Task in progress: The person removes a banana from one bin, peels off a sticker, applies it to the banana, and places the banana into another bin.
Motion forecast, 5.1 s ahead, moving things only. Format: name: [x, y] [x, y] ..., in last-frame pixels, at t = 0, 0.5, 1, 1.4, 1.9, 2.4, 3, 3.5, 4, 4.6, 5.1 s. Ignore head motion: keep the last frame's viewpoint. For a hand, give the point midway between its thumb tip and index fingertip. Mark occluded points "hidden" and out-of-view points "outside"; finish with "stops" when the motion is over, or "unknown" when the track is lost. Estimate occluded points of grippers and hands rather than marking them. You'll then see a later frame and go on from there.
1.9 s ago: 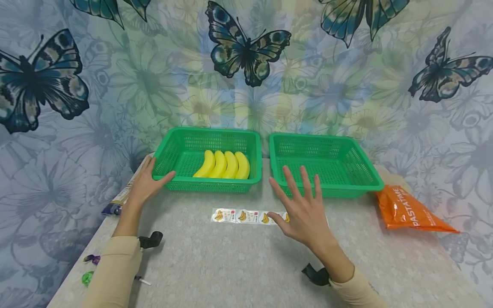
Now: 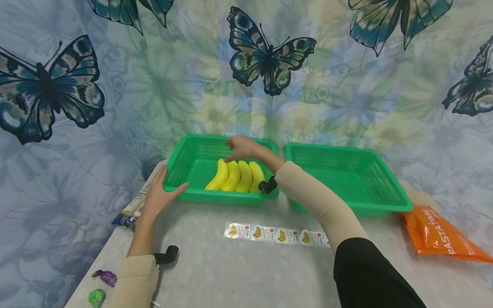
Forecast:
yellow banana: [221, 175] [221, 175] [221, 175] [218, 176] [217, 176] [220, 172] [236, 164] [257, 184] [275, 211] [293, 260] [302, 284]
right hand: [218, 152] [215, 154] [215, 170] [210, 172] [210, 172] [214, 167] [230, 158] [249, 179] [262, 201] [281, 243] [288, 265]

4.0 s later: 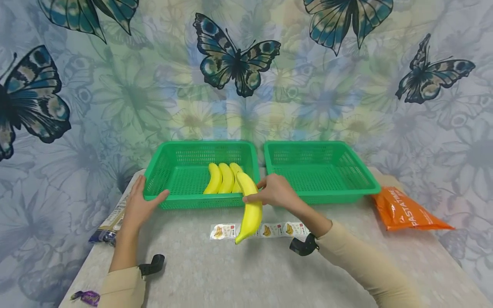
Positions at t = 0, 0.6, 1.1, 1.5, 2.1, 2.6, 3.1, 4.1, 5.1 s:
yellow banana: [253, 206] [273, 250] [284, 272] [285, 272] [284, 272] [284, 271] [285, 271] [285, 272] [285, 278]
right hand: [242, 198] [263, 236] [271, 257] [273, 258] [271, 257] [271, 255] [271, 255] [271, 254] [263, 234]

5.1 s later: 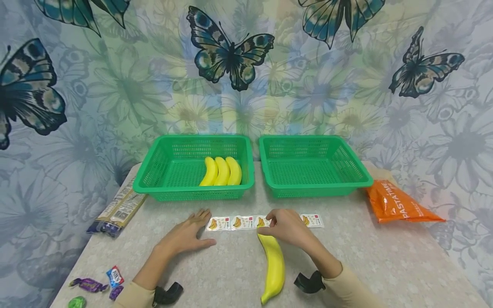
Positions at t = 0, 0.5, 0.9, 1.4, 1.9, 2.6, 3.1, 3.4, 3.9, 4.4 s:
white banana label sticker: [219, 223] [219, 223] [219, 223] [219, 223] [219, 223] [219, 223] [216, 226] [216, 225] [225, 224] [238, 218]
right hand: [256, 226] [220, 214] [210, 218] [209, 226] [209, 226] [209, 227] [209, 220] [210, 220] [216, 218] [229, 208]

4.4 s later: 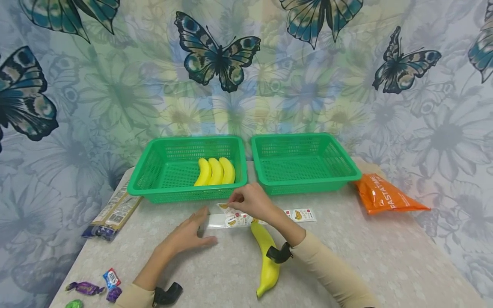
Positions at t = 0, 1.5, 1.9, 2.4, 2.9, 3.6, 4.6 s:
white banana label sticker: [229, 213] [249, 228] [260, 239] [266, 246] stops
left hand: [207, 223] [258, 245] [260, 247] unknown
right hand: [222, 206] [242, 218] [256, 232] [263, 239] stops

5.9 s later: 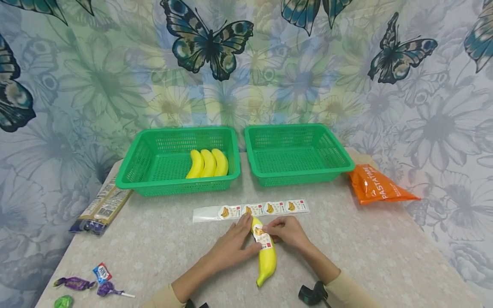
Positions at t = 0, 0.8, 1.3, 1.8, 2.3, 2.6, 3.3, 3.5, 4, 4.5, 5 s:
yellow banana: [267, 250] [266, 249] [267, 249] [266, 248] [267, 249] [267, 249] [267, 251] [267, 252] [267, 251] [279, 242] [299, 213]
white banana label sticker: [263, 238] [263, 239] [264, 238] [263, 239] [263, 239] [263, 239] [263, 241] [263, 241] [262, 241] [273, 232] [294, 204]
left hand: [251, 230] [251, 225] [251, 222] [248, 216] [253, 182] [257, 166] [259, 156] [258, 157] unknown
right hand: [259, 230] [256, 229] [257, 232] [258, 233] [257, 236] [258, 237] [258, 237] [257, 237] [256, 236] [268, 229] [288, 201]

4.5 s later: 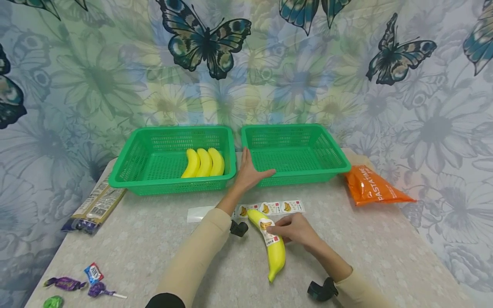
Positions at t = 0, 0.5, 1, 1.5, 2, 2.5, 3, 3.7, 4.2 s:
yellow banana: [274, 243] [295, 215] [315, 166] [316, 144] [313, 143] [313, 155] stops
white banana label sticker: [269, 233] [290, 205] [311, 159] [311, 137] [309, 139] [310, 150] [310, 152] stops
right hand: [263, 229] [284, 202] [306, 156] [307, 135] [304, 138] [306, 150] unknown

